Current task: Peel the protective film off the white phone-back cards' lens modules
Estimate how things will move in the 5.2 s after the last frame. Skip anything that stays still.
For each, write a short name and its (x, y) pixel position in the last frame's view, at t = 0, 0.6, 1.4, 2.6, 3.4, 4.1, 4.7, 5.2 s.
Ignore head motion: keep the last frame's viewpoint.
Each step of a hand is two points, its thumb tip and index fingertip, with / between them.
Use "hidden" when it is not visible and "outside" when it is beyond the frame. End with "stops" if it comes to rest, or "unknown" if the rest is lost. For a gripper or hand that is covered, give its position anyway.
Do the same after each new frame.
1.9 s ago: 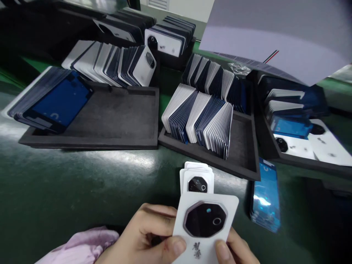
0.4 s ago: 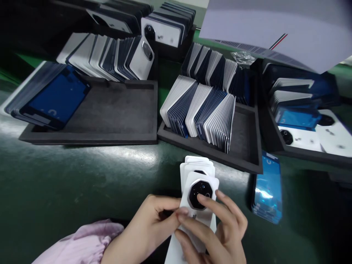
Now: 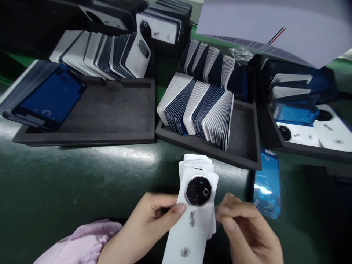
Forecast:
white phone-back card: (190, 221) (192, 224) (190, 223) (191, 226) (192, 209) (198, 220) (206, 233) hidden
stack of white phone-back cards: (196, 168) (196, 168) (196, 168) (196, 168) (195, 207) (206, 244) outside (256, 126)
left hand: (188, 205)/(180, 230) (188, 210)/(175, 232) (187, 209)/(179, 232) (189, 214)/(172, 233) (187, 204)/(181, 171) (180, 213)/(180, 184) (205, 258)/(213, 211) (201, 227)/(205, 220)
right hand: (221, 214)/(221, 222) (216, 202)/(215, 209) (218, 198)/(218, 205) (212, 196)/(210, 201) (193, 192)/(207, 169) (197, 233)/(208, 212) outside/(192, 197) (245, 110)/(243, 109)

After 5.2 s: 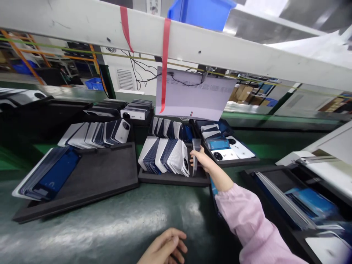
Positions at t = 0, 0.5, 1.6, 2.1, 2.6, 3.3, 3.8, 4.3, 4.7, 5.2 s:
stack of white phone-back cards: (196, 156) (186, 157) (161, 209) (173, 204) (194, 157) (188, 159) (188, 159) (188, 158) (188, 158) (191, 158)
left hand: (178, 234)/(186, 239) (182, 240)/(185, 243) (170, 221)/(174, 220) (180, 233)/(168, 198) (180, 234)/(172, 206) (176, 239)/(176, 210) (175, 246)/(179, 217) (173, 244)/(180, 220) (172, 234)/(182, 219) (184, 177)/(185, 165)
right hand: (188, 149)/(189, 148) (183, 148)/(186, 148) (164, 209)/(160, 190) (164, 195)/(170, 177) (185, 149)/(186, 150) (183, 152)/(186, 152) (186, 155)/(188, 155) (184, 155)/(185, 153) (184, 156)/(185, 153) (187, 157)/(188, 153)

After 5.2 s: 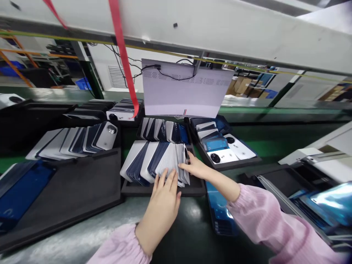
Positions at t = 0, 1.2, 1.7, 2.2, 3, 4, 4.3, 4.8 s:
stack of white phone-back cards: (184, 164) hidden (192, 165) stops
left hand: (174, 189)/(177, 174) (173, 191)/(181, 177) (171, 192)/(181, 178) (172, 192)/(181, 177) (176, 191)/(187, 174) (172, 196)/(183, 175) (172, 201)/(180, 176) (172, 200)/(182, 176)

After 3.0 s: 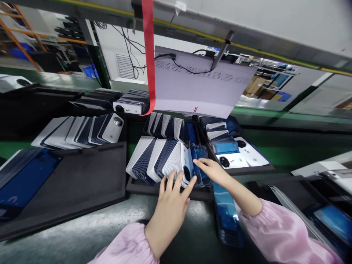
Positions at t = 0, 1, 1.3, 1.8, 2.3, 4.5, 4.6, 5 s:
stack of white phone-back cards: (200, 165) (199, 165) (199, 165) (199, 165) (199, 165) (191, 166) stops
left hand: (182, 193)/(195, 177) (178, 199)/(191, 178) (178, 204)/(187, 178) (178, 203)/(190, 178) (177, 201)/(191, 178) outside/(202, 228) outside/(203, 228) outside/(199, 230)
right hand: (191, 164)/(193, 165) (190, 164)/(193, 165) (190, 165)/(193, 166) (190, 164)/(194, 166) (190, 164)/(193, 165) (182, 151)/(185, 151) (182, 152)/(185, 152) (190, 161)/(192, 152)

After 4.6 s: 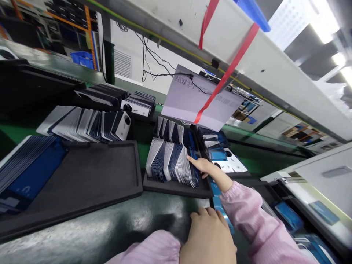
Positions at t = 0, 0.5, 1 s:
left hand: (231, 247)/(216, 214) (222, 246)/(213, 216) (197, 231)/(193, 210)
right hand: (188, 156)/(189, 156) (198, 164)/(198, 157) (191, 156)/(192, 150)

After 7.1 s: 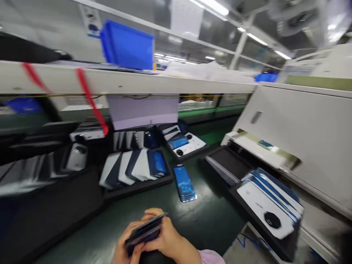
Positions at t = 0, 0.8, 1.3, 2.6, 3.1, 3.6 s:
stack of blue-lined phone-back cards: (145, 232) (145, 214) (133, 249) outside outside outside
white phone-back card: hidden (137, 197) (112, 238) (138, 223) (189, 175) (221, 205)
right hand: (136, 259)/(141, 211) (137, 231)/(137, 224) (138, 227)/(124, 248) (163, 211)/(162, 221) (198, 186)/(197, 182) (171, 231)/(166, 195)

